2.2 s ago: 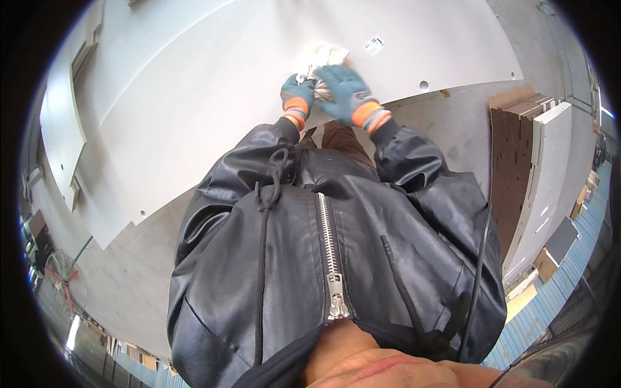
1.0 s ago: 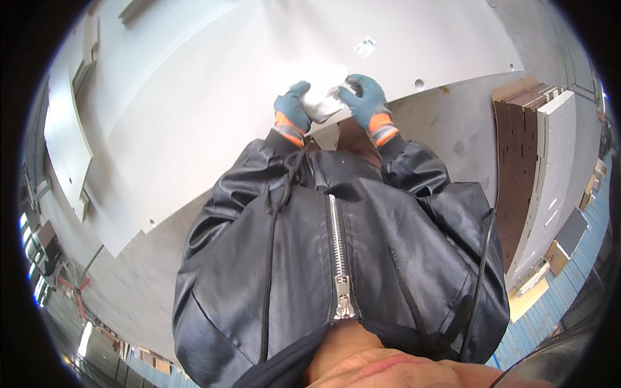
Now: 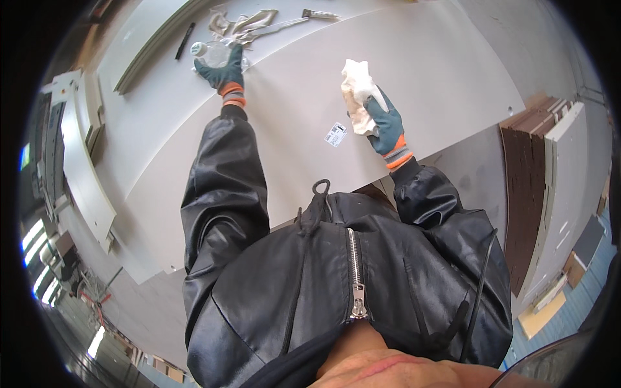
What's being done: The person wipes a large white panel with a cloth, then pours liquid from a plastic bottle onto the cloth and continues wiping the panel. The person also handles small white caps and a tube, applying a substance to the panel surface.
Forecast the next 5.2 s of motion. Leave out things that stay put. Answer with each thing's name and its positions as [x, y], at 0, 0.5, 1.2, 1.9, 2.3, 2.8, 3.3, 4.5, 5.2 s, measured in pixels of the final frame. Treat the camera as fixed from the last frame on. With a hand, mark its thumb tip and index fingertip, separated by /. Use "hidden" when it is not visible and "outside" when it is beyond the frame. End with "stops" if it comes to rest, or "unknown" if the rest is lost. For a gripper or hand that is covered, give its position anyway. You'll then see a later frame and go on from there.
white wiping cloth: [359, 95] [354, 92] [348, 103] [350, 111] [353, 117] [354, 118] [354, 124] [437, 81] [472, 24]
clear plastic bottle: [219, 55] [284, 93] [309, 159] [311, 168] [312, 163] [315, 164] [308, 169] [218, 31] [220, 34]
left hand: [239, 46]/[200, 56] [279, 82]/[282, 66] [323, 150]/[328, 153] [319, 141]/[327, 158] [322, 135]/[328, 153] [325, 139]/[331, 154] [321, 152]/[326, 159] [227, 31]/[200, 37] [424, 53]/[400, 38]
right hand: [370, 99]/[363, 85] [369, 95]/[359, 84] [365, 125]/[359, 101] [376, 113]/[354, 113] [378, 117]/[356, 114] [379, 119]/[357, 119] [379, 123]/[352, 123] [423, 108]/[431, 88] [478, 42]/[476, 28]

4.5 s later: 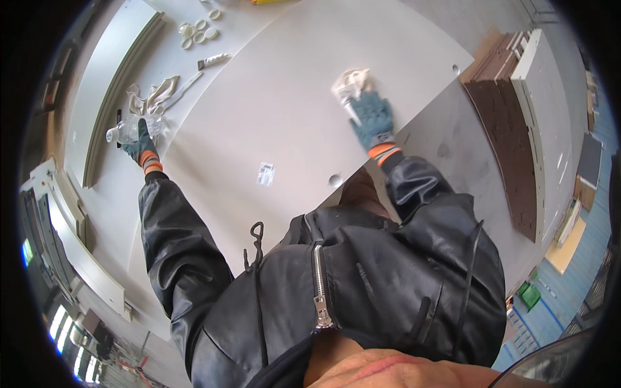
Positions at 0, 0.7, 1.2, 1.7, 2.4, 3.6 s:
white wiping cloth: [352, 85] [374, 2] outside outside outside [463, 57]
left hand: [144, 122]/[126, 136] [329, 62]/[298, 58] [328, 63]/[298, 58] [322, 66]/[294, 59] [321, 64]/[294, 58] [308, 63]/[278, 61]
right hand: [348, 120]/[347, 97] [386, 19]/[379, 6] [388, 14]/[379, 1] [363, 0]/outside outside [458, 66]/[462, 58]

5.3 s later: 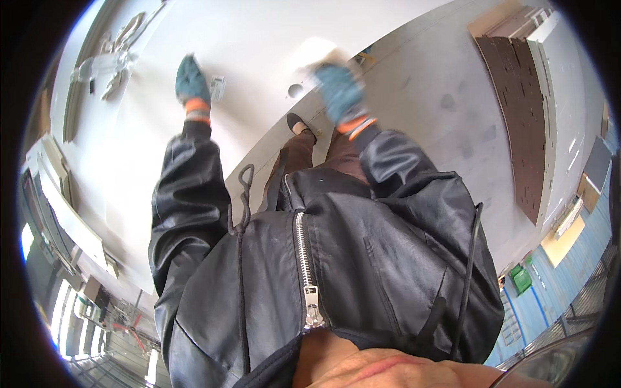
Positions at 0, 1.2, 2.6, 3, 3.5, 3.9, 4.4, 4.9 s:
white wiping cloth: [318, 56] [199, 193] [154, 266] [148, 259] [135, 249] [104, 229] [103, 229] [123, 247]
left hand: [191, 63]/[192, 58] [176, 225]/[177, 213] [227, 252]/[232, 249] [199, 252]/[203, 247] [177, 262]/[181, 251] [174, 256]/[179, 249] [172, 259]/[177, 253] [171, 259]/[177, 255]
right hand: [335, 73]/[326, 63] [212, 207]/[198, 210] [167, 267]/[166, 271] [155, 260]/[155, 263] [141, 250]/[139, 251] [116, 234]/[113, 234] [116, 234]/[113, 235] [130, 248]/[128, 250]

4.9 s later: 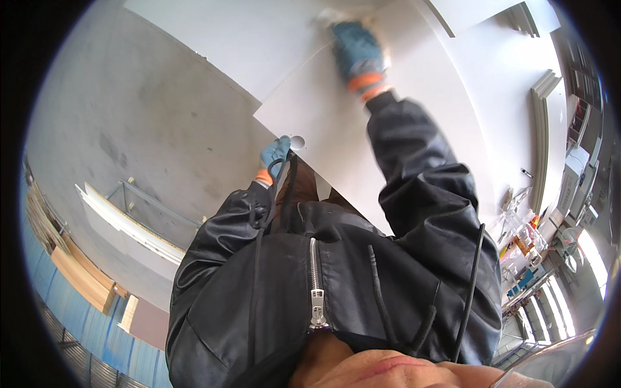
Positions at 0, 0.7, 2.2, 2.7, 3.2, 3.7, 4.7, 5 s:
white wiping cloth: [347, 24] [336, 40] [280, 96] [305, 58] [299, 72] [325, 30] [353, 20] [344, 31]
left hand: [287, 137]/[291, 148] [290, 136]/[297, 148] [292, 135]/[300, 137] [294, 133]/[302, 140] [292, 135]/[298, 143] [292, 136]/[298, 146] [287, 134]/[295, 139] [287, 136]/[293, 141]
right hand: [338, 45]/[332, 30] [335, 68]/[322, 53] [297, 120]/[278, 109] [316, 89]/[296, 74] [313, 101]/[303, 83] [333, 61]/[322, 44] [347, 44]/[340, 28] [350, 55]/[342, 40]

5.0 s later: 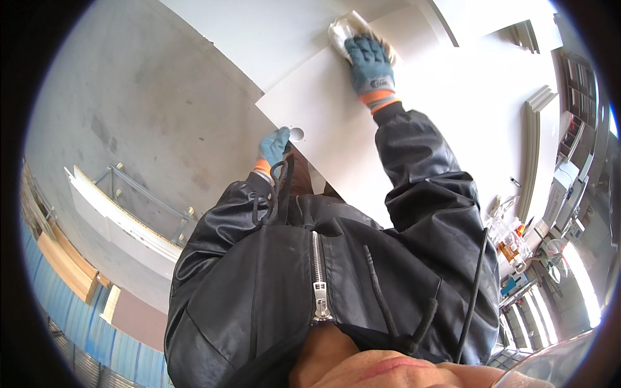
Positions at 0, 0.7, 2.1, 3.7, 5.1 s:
white wiping cloth: [353, 31] [402, 20] [400, 10] [417, 9] [273, 92]
right hand: [356, 55]/[350, 39] [376, 35]/[377, 21] [390, 26]/[391, 12] [410, 20]/[407, 7] [281, 122]/[268, 106]

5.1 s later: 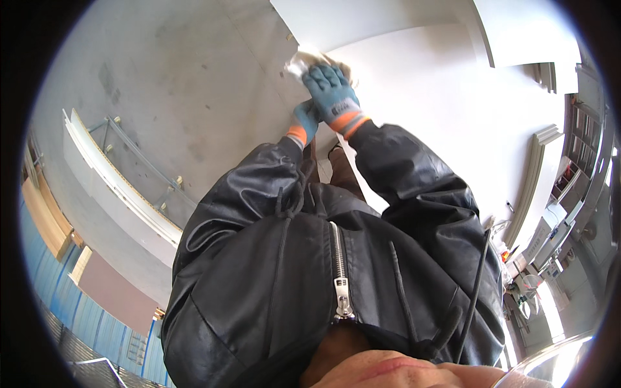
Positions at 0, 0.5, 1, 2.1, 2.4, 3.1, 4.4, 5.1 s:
white wiping cloth: [312, 62] [309, 47] [343, 35] [304, 51] [345, 34] [360, 29] [410, 23] [410, 22]
left hand: [318, 101]/[324, 105] [319, 101]/[324, 104] [326, 96]/[329, 98] [320, 115]/[319, 113] [324, 104]/[327, 110] [319, 102]/[321, 116] [316, 104]/[318, 113] [375, 94]/[377, 92]
right hand: [313, 93]/[304, 74] [309, 82]/[299, 64] [340, 55]/[330, 41] [305, 86]/[294, 70] [339, 58]/[329, 42] [358, 56]/[350, 40] [397, 38]/[394, 24] [397, 39]/[391, 23]

